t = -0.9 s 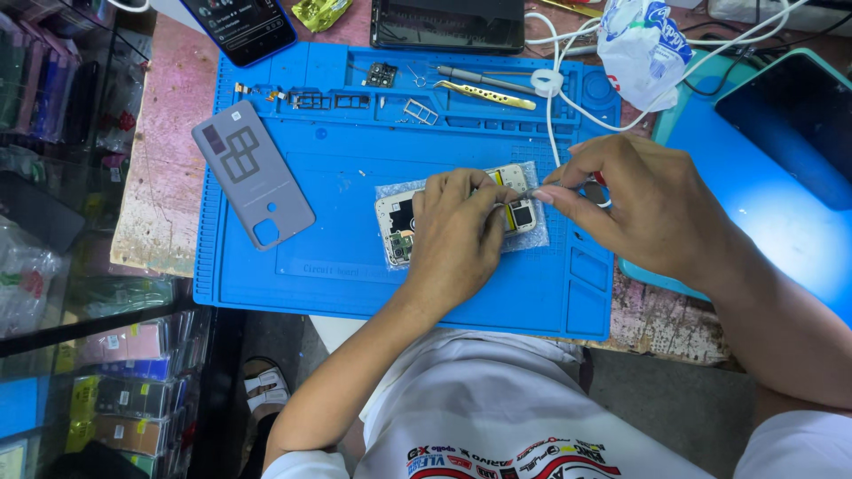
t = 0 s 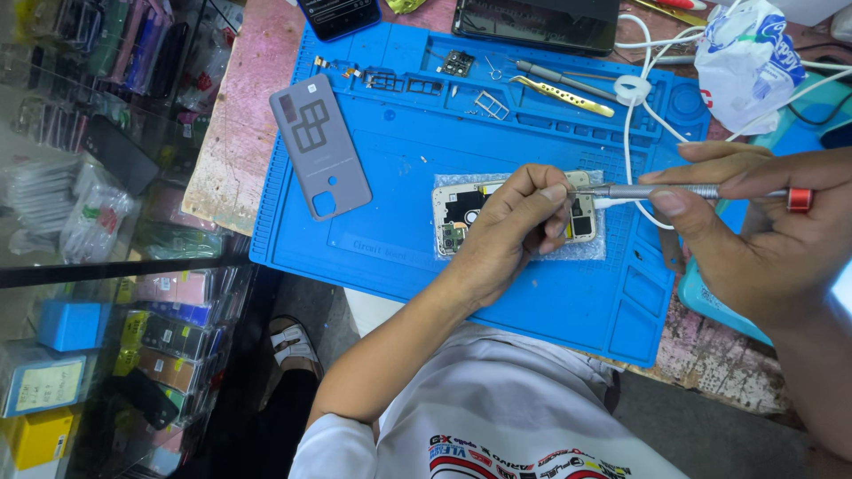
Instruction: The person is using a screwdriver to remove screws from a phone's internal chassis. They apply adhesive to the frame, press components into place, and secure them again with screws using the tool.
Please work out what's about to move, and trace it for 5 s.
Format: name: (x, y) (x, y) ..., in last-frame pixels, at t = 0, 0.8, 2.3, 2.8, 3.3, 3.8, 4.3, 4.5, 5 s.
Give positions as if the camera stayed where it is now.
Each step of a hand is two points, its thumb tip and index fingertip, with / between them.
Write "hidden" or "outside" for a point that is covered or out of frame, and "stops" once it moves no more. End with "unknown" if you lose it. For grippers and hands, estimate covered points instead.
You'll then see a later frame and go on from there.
silver screwdriver with red cap: (686, 193) (709, 210) (633, 223) (624, 228) (619, 214) (630, 213) (630, 210) (631, 213) (625, 221)
left hand: (553, 189)/(558, 201) (547, 187)/(548, 198) (568, 251)/(590, 220) (553, 259)/(553, 174) (553, 256)/(545, 154) (325, 11)/(300, 6) (317, 0)/outside (447, 113)/(450, 86) (466, 116)/(466, 114)
right hand: (668, 194)/(713, 185) (675, 211)/(769, 201) (630, 239)/(660, 225) (630, 253)/(634, 230) (619, 228)/(625, 203) (638, 225)/(617, 179) (621, 221)/(627, 189) (622, 226)/(622, 193) (624, 236)/(632, 208)

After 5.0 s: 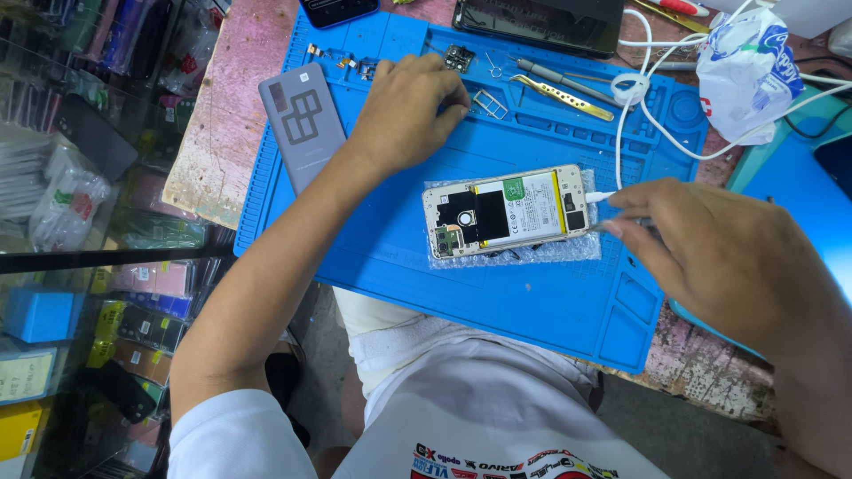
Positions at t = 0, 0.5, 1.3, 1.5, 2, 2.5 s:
silver screwdriver with red cap: (620, 224) (627, 225) (645, 213) (668, 202) (684, 205) (636, 227)
left hand: (459, 111)/(459, 109) (469, 103)/(458, 100) (537, 240)/(532, 230) (538, 198)/(543, 194) (534, 193)/(535, 196) (560, 242)/(572, 224)
right hand: (619, 239)/(627, 211) (606, 240)/(627, 215) (631, 225)/(655, 211) (660, 206)/(701, 191) (672, 215)/(732, 198) (636, 240)/(646, 220)

